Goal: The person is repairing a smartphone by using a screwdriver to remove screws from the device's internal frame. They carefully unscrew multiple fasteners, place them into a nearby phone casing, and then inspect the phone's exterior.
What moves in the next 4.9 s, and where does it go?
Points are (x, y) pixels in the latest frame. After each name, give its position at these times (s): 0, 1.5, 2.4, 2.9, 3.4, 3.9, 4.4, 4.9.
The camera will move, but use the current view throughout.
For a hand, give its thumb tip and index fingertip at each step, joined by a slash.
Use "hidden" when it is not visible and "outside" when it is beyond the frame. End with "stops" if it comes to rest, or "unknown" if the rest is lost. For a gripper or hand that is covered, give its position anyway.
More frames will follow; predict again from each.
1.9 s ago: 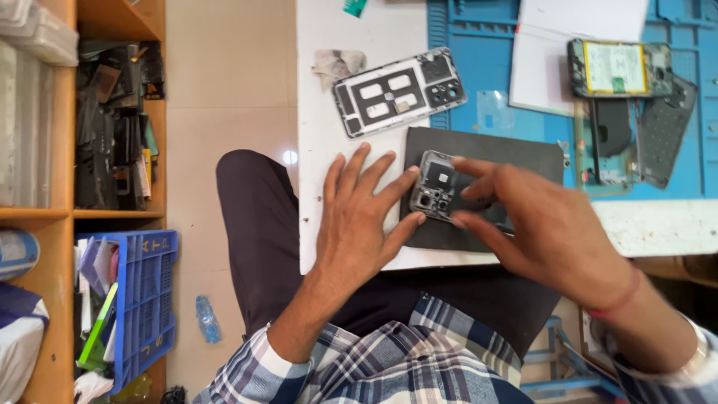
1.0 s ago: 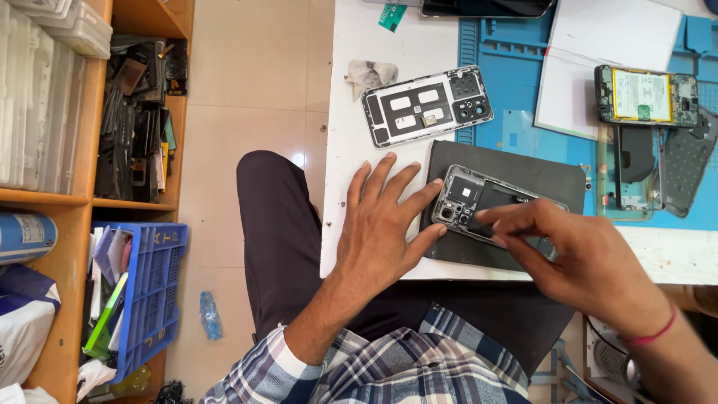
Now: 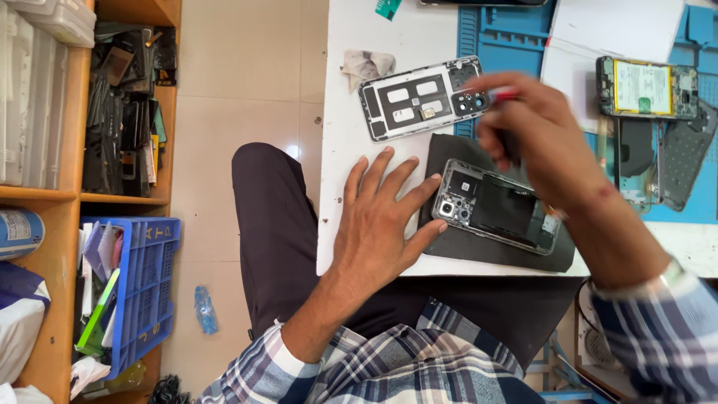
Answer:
grey screwdriver with red cap: (507, 121) (633, 243) (588, 239) (594, 250) (586, 255) (623, 238) (625, 233) (626, 220)
left hand: (444, 226)/(436, 180) (441, 220)/(437, 175) (440, 218)/(437, 174) (439, 219)/(437, 174) (439, 219)/(436, 175) (444, 222)/(440, 172) (548, 259)/(566, 236) (548, 253)/(553, 222)
right hand: (492, 113)/(471, 91) (591, 233)/(597, 230) (557, 225)/(565, 220) (562, 232)/(565, 220) (566, 233)/(564, 224) (626, 241)/(647, 191) (586, 230)/(691, 233) (585, 220)/(691, 230)

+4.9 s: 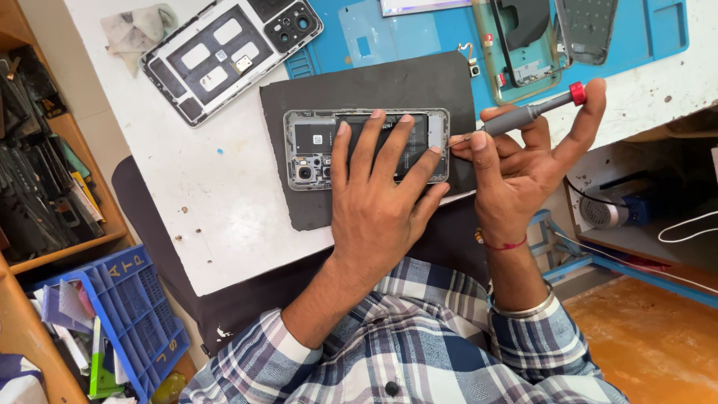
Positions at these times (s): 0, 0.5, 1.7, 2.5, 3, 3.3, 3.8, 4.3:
grey screwdriver with red cap: (521, 117) (518, 119) (519, 135) (511, 135) (518, 129) (515, 129) stops
left hand: (444, 188)/(433, 151) (446, 189)/(434, 153) (444, 194)/(432, 157) (440, 189)/(425, 144) (442, 189)/(428, 150) (442, 189)/(428, 151) (446, 192)/(435, 157) (457, 199)/(443, 160)
right hand: (477, 133)/(596, 102) (477, 135)/(596, 103) (482, 154)/(575, 144) (475, 149)/(589, 138) (477, 145)/(597, 121) (476, 141)/(596, 117) (474, 140)/(593, 109) (476, 139)/(592, 106)

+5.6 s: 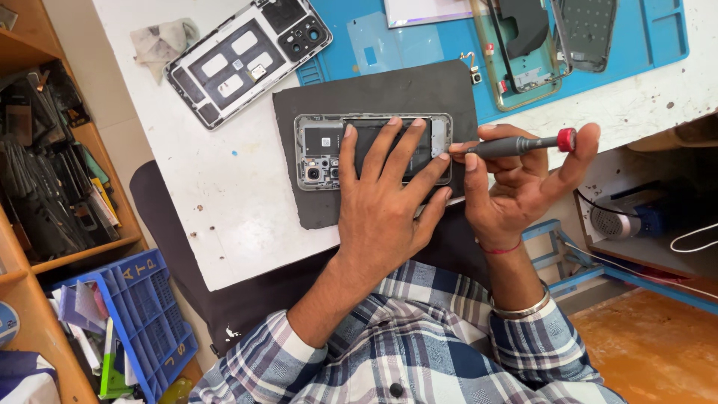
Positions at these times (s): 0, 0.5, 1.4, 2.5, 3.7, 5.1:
grey screwdriver with red cap: (512, 146) (514, 141) (511, 146) (517, 139) (518, 139) (498, 157)
left hand: (447, 193)/(444, 158) (434, 187)/(431, 156) (440, 185)/(443, 153) (428, 186)/(436, 153) (437, 188)/(442, 160) (439, 190)/(432, 136)
right hand: (473, 156)/(585, 142) (478, 151)/(594, 137) (473, 156)/(585, 141) (482, 150)/(598, 132) (480, 150)/(596, 127) (461, 163)/(563, 153)

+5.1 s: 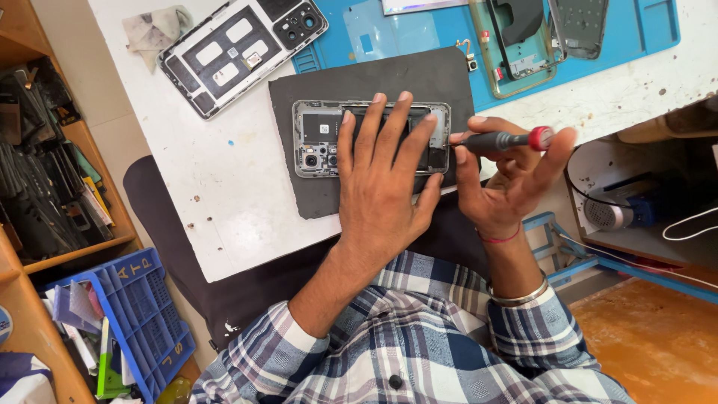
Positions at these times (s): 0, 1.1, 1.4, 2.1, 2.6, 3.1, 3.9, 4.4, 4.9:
grey screwdriver with red cap: (497, 141) (479, 125) (469, 134) (498, 120) (499, 129) (524, 114) (242, 57) outside (483, 160)
opened smartphone with exposed grey frame and black interior: (371, 138) (368, 138) (367, 138) (370, 140) (367, 136) (376, 139) (367, 141) (361, 150) (369, 134)
left hand: (438, 176)/(431, 121) (436, 179)/(418, 110) (437, 179)/(414, 108) (437, 180)/(418, 114) (428, 186)/(427, 125) (431, 184)/(428, 120) (413, 180)/(411, 144) (426, 187)/(405, 118) (434, 162)/(418, 125)
right hand: (459, 149)/(562, 133) (451, 150)/(488, 106) (456, 160)/(478, 127) (458, 133)/(506, 94) (476, 140)/(513, 113) (499, 119)/(548, 35) (223, 70)/(234, 55) outside (460, 149)/(462, 143)

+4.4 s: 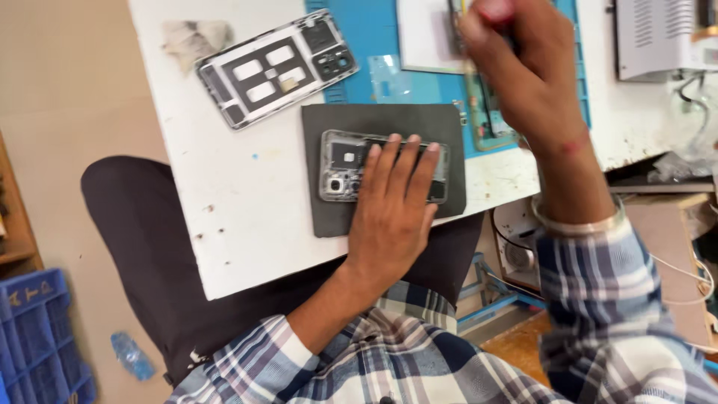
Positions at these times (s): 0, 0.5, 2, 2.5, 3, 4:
grey screwdriver with red cap: (503, 22) (482, 187) (468, 187) (463, 186) (507, 167) (490, 133)
opened smartphone with exposed grey frame and black interior: (384, 168) (389, 154) (388, 147) stops
left hand: (435, 207)/(434, 144) (442, 185)/(435, 152) (438, 179)/(432, 148) stops
right hand: (474, 32)/(480, 41) (463, 176)/(466, 171) (448, 170)/(448, 162) (449, 172)/(446, 161) (505, 167)/(524, 127) (458, 155)/(542, 117)

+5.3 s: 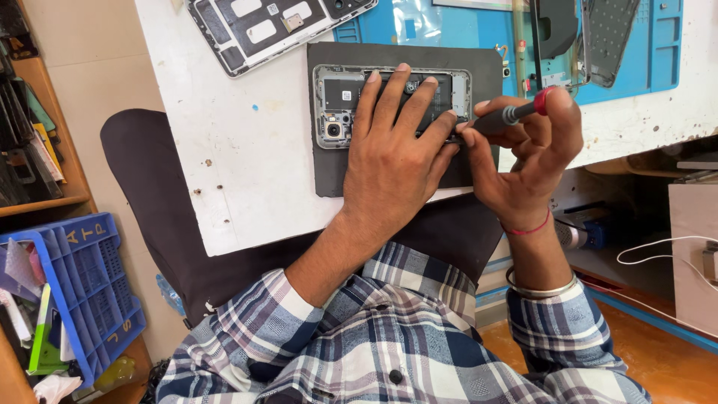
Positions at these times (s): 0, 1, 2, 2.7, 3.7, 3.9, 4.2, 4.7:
grey screwdriver with red cap: (504, 117) (513, 122) (566, 80) (277, 25) (509, 109) (484, 123) (479, 127) (490, 128)
right hand: (469, 129)/(555, 95) (479, 140)/(521, 107) (545, 62)/outside (261, 25)/(261, 25) (481, 99)/(489, 100) (462, 113)/(470, 107) (456, 113)/(465, 106) (463, 119)/(464, 106)

